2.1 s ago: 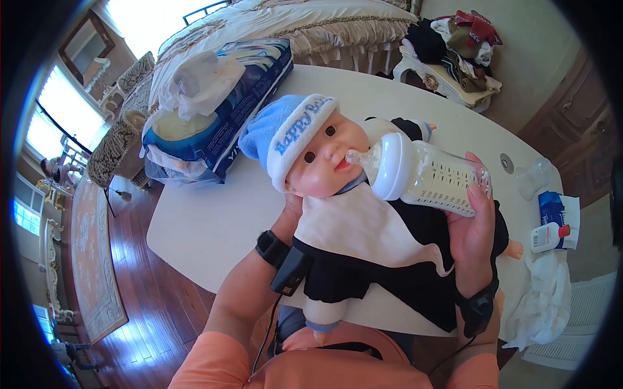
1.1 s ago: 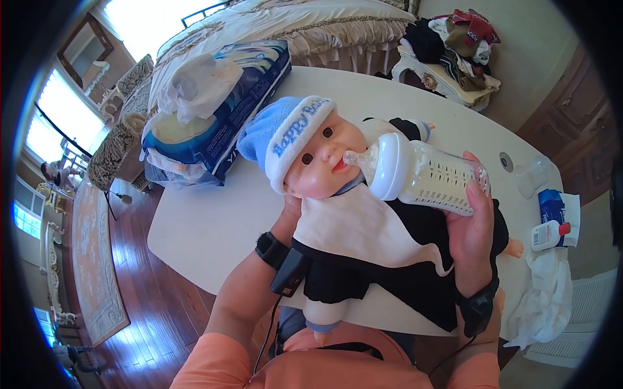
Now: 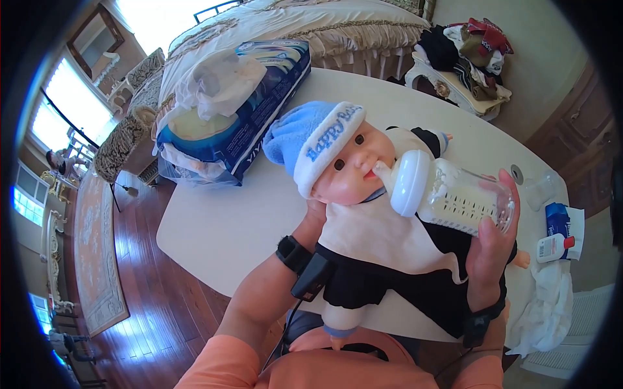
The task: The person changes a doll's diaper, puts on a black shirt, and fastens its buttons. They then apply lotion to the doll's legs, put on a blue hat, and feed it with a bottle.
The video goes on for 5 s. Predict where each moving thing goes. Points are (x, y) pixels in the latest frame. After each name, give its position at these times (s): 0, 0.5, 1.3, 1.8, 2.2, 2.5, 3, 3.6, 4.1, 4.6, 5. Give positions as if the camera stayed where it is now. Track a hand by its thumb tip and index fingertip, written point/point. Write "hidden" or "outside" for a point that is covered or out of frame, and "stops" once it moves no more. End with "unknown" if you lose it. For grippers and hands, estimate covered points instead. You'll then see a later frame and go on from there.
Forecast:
baby bottle with milk: (448, 194) (449, 195) (502, 196) (563, 211) (547, 214) stops
clear plastic bottle cap: hidden hidden hidden hidden hidden hidden hidden hidden (583, 193) (563, 198) (561, 198)
right hand: (488, 221)/(500, 171) (485, 212)/(492, 175) (504, 241)/(488, 196) (541, 218)/(547, 199) (528, 217)/(542, 206) (529, 213)/(546, 208) (570, 171)/(578, 164) (550, 178)/(549, 173) (582, 202)/(586, 181) (561, 203)/(568, 186) (555, 199)/(567, 186)

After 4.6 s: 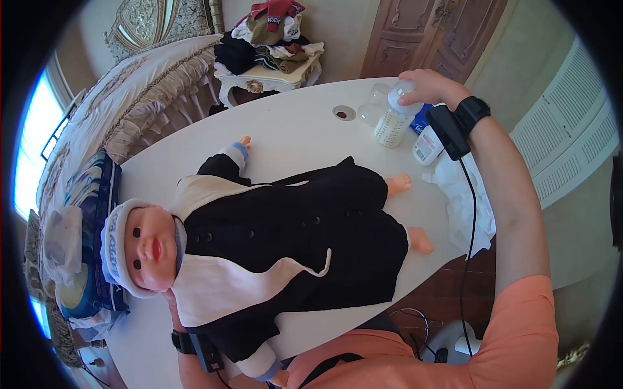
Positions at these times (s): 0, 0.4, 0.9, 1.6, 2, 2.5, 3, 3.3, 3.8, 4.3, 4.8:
baby doll in black shirt and blue hat: hidden hidden hidden (247, 243) (238, 266) (236, 266) (237, 247) (229, 253) (210, 294) (217, 291) (210, 301)
right hand: (403, 100)/(402, 80) (393, 102)/(401, 80) (388, 97)/(406, 74) (298, 173)/(301, 164) (289, 190)/(292, 184) (284, 194)/(288, 190) (225, 162)/(224, 169) (221, 139)/(212, 150) (161, 217)/(145, 188) (178, 201)/(175, 174) (184, 222)/(176, 196)

